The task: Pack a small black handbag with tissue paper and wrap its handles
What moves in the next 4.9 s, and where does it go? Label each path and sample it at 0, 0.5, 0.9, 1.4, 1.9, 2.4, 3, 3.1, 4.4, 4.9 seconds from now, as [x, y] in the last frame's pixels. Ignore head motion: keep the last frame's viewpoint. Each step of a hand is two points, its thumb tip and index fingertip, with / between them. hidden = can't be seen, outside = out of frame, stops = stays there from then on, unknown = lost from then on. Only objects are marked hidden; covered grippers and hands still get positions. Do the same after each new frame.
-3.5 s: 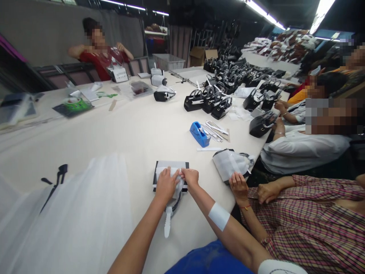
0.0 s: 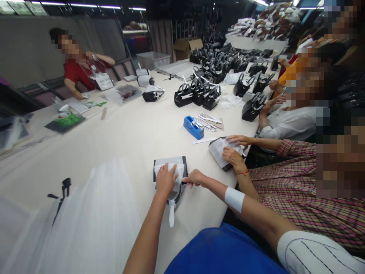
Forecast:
small black handbag wrapped in white tissue: [171, 172] [172, 172] [172, 166] [172, 165] [172, 164] [172, 164] [173, 166] [172, 164] [169, 167] [169, 168]
left hand: [176, 173]/[175, 164] [166, 171]/[167, 162] [169, 168]/[168, 163] [169, 171]/[169, 164] [169, 171]/[168, 164] [169, 171]/[168, 165] [168, 170]/[168, 165] [168, 170]/[168, 165] [161, 171]/[163, 171] [161, 171]/[163, 171]
right hand: [182, 180]/[188, 183] [185, 184]/[183, 172] [189, 166]/[184, 160] [205, 125]/[204, 125] [198, 128]/[200, 129] [206, 130]/[207, 133] [207, 137]/[208, 138] [203, 131]/[203, 134] [160, 165]/[163, 169] [163, 166]/[165, 169]

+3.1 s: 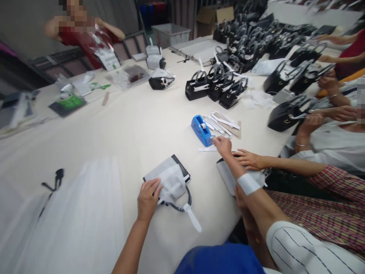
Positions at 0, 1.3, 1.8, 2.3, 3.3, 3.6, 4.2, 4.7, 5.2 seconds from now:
small black handbag wrapped in white tissue: [168, 180] [162, 185] [162, 186] [162, 188] [165, 186] [165, 187] [167, 182] [168, 181] [169, 179]
left hand: [161, 188]/[162, 181] [152, 188]/[155, 188] [152, 188]/[155, 188] [153, 188]/[156, 189] [152, 187]/[155, 188] [152, 188]/[154, 188] [170, 188]/[169, 176] stops
right hand: [213, 141]/[212, 144] [153, 179]/[156, 183] [157, 179]/[159, 184] [158, 181]/[161, 184] [162, 192]/[171, 196] [172, 190]/[180, 194] [210, 140]/[209, 140] [223, 126]/[222, 126] [220, 126]/[220, 126]

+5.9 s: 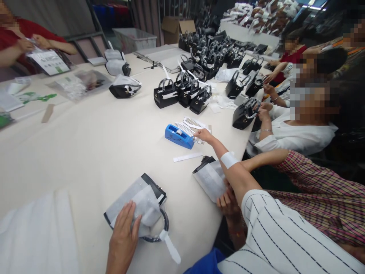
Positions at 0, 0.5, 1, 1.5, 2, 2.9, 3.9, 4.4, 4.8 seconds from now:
small black handbag wrapped in white tissue: [137, 207] [136, 208] [136, 208] [130, 214] [127, 217] [131, 219] [135, 216] [139, 213] [144, 212]
left hand: [141, 217]/[136, 204] [141, 217]/[136, 203] [140, 218]/[136, 204] [135, 223]/[133, 208] [134, 224]/[133, 209] [135, 221]/[134, 208] [135, 218]/[135, 206] [159, 248]/[160, 232] [155, 235]/[156, 232]
right hand: [193, 135]/[194, 137] [197, 142]/[199, 144] [178, 141]/[178, 143] [131, 198]/[134, 204] [133, 196]/[136, 200] [131, 198]/[134, 196] [151, 215]/[159, 222] [201, 270]/outside [198, 262]/[205, 270]

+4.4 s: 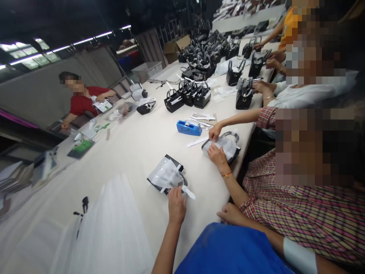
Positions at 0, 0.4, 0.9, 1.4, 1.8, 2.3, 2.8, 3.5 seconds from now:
small black handbag wrapped in white tissue: [166, 175] [168, 173] [177, 185] [173, 184] [153, 183] [148, 186] stops
left hand: [182, 196]/[181, 187] [178, 187]/[178, 186] [166, 182]/[165, 183] [161, 179]/[159, 183] [145, 172]/[143, 177] [136, 176]/[137, 178] [138, 181]/[136, 178] [152, 199]/[142, 197]
right hand: [217, 215]/[225, 222] [215, 212]/[221, 216] [195, 193]/[193, 189] [197, 185]/[194, 181] [204, 193]/[203, 194] [203, 192]/[203, 194] [203, 191]/[203, 194] [167, 204]/[169, 184]

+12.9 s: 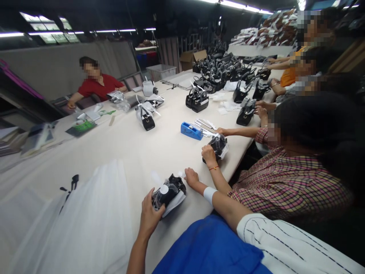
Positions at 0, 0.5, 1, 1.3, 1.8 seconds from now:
long paper strip: [182, 175] [183, 174] [183, 176] [185, 170] [187, 198]
left hand: [161, 203]/[154, 189] [161, 204]/[154, 189] [160, 204]/[154, 189] [160, 204]/[151, 190] [178, 203]/[178, 194]
right hand: [186, 178]/[186, 174] [188, 177]/[188, 176] [190, 177]/[188, 178] [189, 171]/[189, 173] [186, 179]/[186, 181]

